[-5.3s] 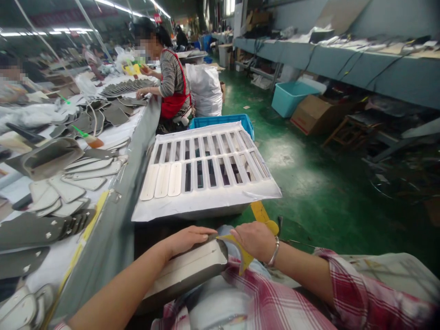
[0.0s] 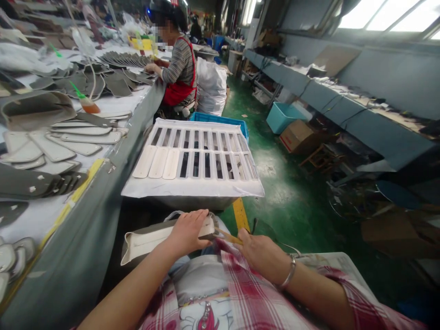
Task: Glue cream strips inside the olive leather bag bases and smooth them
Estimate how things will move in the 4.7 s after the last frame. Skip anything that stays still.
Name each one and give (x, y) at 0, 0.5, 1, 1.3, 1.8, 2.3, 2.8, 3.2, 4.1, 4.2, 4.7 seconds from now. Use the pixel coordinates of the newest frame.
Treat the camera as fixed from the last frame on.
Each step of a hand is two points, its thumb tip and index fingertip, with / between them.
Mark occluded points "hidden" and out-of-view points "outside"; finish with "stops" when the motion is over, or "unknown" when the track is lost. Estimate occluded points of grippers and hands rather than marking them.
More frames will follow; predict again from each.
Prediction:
yellow plastic scraper: (232, 239) (215, 224) (242, 219) (229, 212) (228, 189) (219, 187) (220, 196) (224, 195) (205, 189) (198, 196) (158, 216)
left hand: (208, 242)/(208, 212) (208, 236)/(209, 210) (208, 244)/(207, 215) (208, 244)/(209, 214) (208, 242)/(207, 211) (209, 237)/(209, 209) (209, 241)/(209, 213) (209, 243)/(210, 213) (211, 247)/(205, 212) (183, 241)/(177, 215) (123, 242)/(132, 226)
right hand: (237, 248)/(231, 242) (229, 230)/(226, 226) (229, 214)/(235, 224) (218, 206)/(218, 212) (222, 183)/(220, 189) (210, 185)/(210, 191) (209, 198)/(211, 205) (214, 189)/(216, 195) (199, 185)/(201, 193) (190, 191)/(194, 196) (147, 213)/(155, 213)

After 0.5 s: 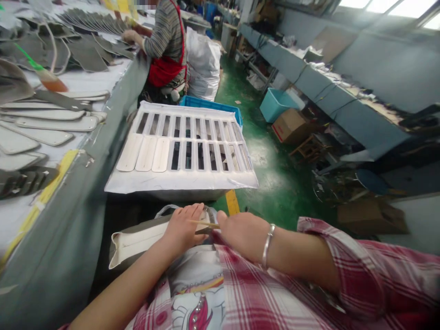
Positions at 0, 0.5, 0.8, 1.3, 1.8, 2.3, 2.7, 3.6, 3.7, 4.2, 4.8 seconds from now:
olive leather bag with cream base: (159, 237) (162, 243) (161, 243) (163, 239) (162, 238) (163, 240) (162, 244) (169, 239) (166, 245) (166, 239) (166, 237)
yellow plastic scraper: (213, 225) (242, 221) (228, 213) (226, 187) (216, 184) (218, 194) (221, 193) (201, 189) (194, 197) (149, 218) (111, 225)
left hand: (205, 236)/(205, 208) (205, 245)/(204, 214) (205, 244)/(205, 214) (205, 242)/(204, 210) (206, 238)/(206, 208) (206, 241)/(206, 212) (206, 244)/(206, 212) (208, 250)/(201, 212) (179, 247)/(170, 218) (109, 250)/(119, 230) (96, 254)/(119, 246)
right hand: (228, 231)/(225, 227) (228, 215)/(234, 226) (216, 207)/(216, 212) (220, 180)/(217, 187) (206, 183)/(206, 189) (206, 197)/(208, 204) (211, 188)/(213, 193) (194, 184)/(197, 192) (185, 191)/(189, 196) (137, 215)/(145, 215) (70, 248)/(101, 233)

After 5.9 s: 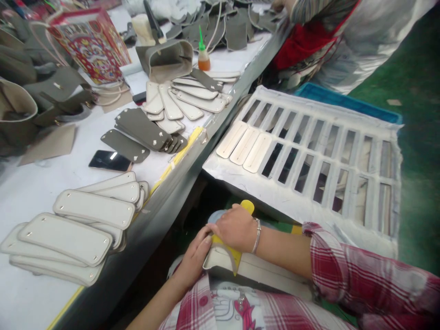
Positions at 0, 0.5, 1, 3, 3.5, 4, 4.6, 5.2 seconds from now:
olive leather bag with cream base: (258, 272) (260, 279) (261, 295) (269, 271) (266, 279) (272, 274) (264, 284) (254, 286)
yellow plastic scraper: (232, 240) (281, 265) outside (213, 282) hidden hidden outside outside
left hand: (210, 236)/(217, 225) (212, 243)/(222, 235) (199, 256)/(211, 248) (213, 233)/(221, 230) (227, 250)/(224, 233) (246, 246)/(233, 237) (189, 240)/(208, 231) (203, 259)/(212, 241)
right hand: (210, 228)/(221, 230) (272, 247)/(281, 253) outside (209, 280)/(204, 288) unknown

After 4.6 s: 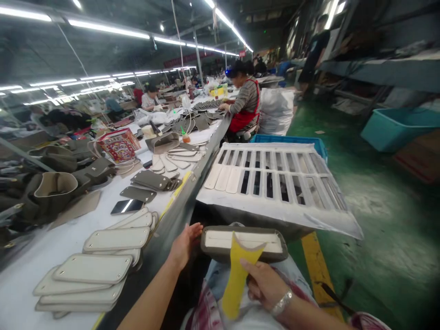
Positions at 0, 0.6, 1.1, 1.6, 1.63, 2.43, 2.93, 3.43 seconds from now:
olive leather bag with cream base: (243, 244) (237, 245) (233, 243) (231, 241) (231, 238) (237, 236) (242, 245) (249, 245)
yellow plastic scraper: (239, 273) (249, 233) (209, 205) (196, 211) (194, 211) (196, 212) (282, 198) (283, 203)
left hand: (190, 223)/(202, 224) (200, 234)/(205, 229) (199, 231)/(202, 229) (199, 231)/(203, 226) (199, 230)/(203, 226) (198, 242)/(200, 225) (205, 226)/(213, 226) (229, 240)/(228, 226)
right hand: (240, 259)/(240, 273) (241, 227)/(240, 223) (198, 205)/(202, 207) (189, 214)/(190, 210) (188, 216)/(188, 210) (187, 220)/(188, 220) (270, 196)/(271, 204) (283, 206)/(286, 201)

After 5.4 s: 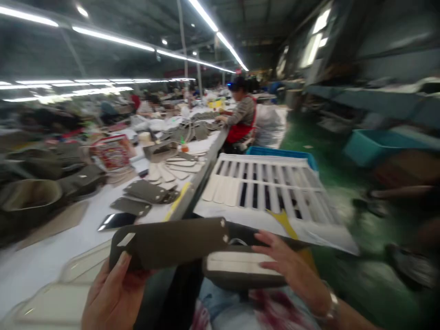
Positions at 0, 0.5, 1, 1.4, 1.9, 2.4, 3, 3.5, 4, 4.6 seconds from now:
olive leather bag with cream base: (244, 266) (244, 266) (244, 266) (244, 266) (244, 266) (242, 270) (240, 274) (241, 275) (241, 275) (249, 278)
olive and cream studded base panel: (169, 244) (236, 281) (230, 279) (252, 276) (254, 276) (235, 280) (226, 276) (227, 277) (228, 278) (246, 273)
right hand: (279, 252)/(264, 236) (307, 269)/(292, 279) (293, 264)/(304, 280) (289, 265)/(301, 280) (285, 264)/(297, 279) (286, 263)/(297, 275) (295, 266)/(303, 280) (296, 268)/(302, 279) (294, 264)/(302, 277) (272, 254)/(275, 241)

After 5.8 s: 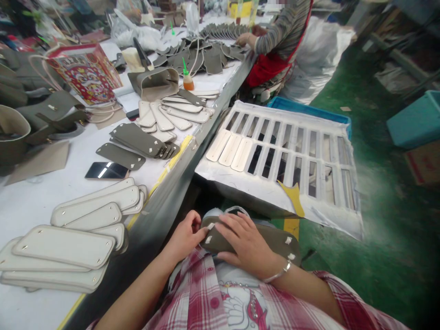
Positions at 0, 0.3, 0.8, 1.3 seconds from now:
olive leather bag with cream base: (247, 238) (250, 235) (250, 250) (249, 244)
left hand: (207, 228)/(201, 227) (208, 230)/(202, 224) (241, 263)/(247, 224) (241, 255)/(243, 224)
right hand: (219, 258)/(216, 227) (232, 267)/(223, 237) (260, 272)/(260, 226) (259, 263)/(257, 225)

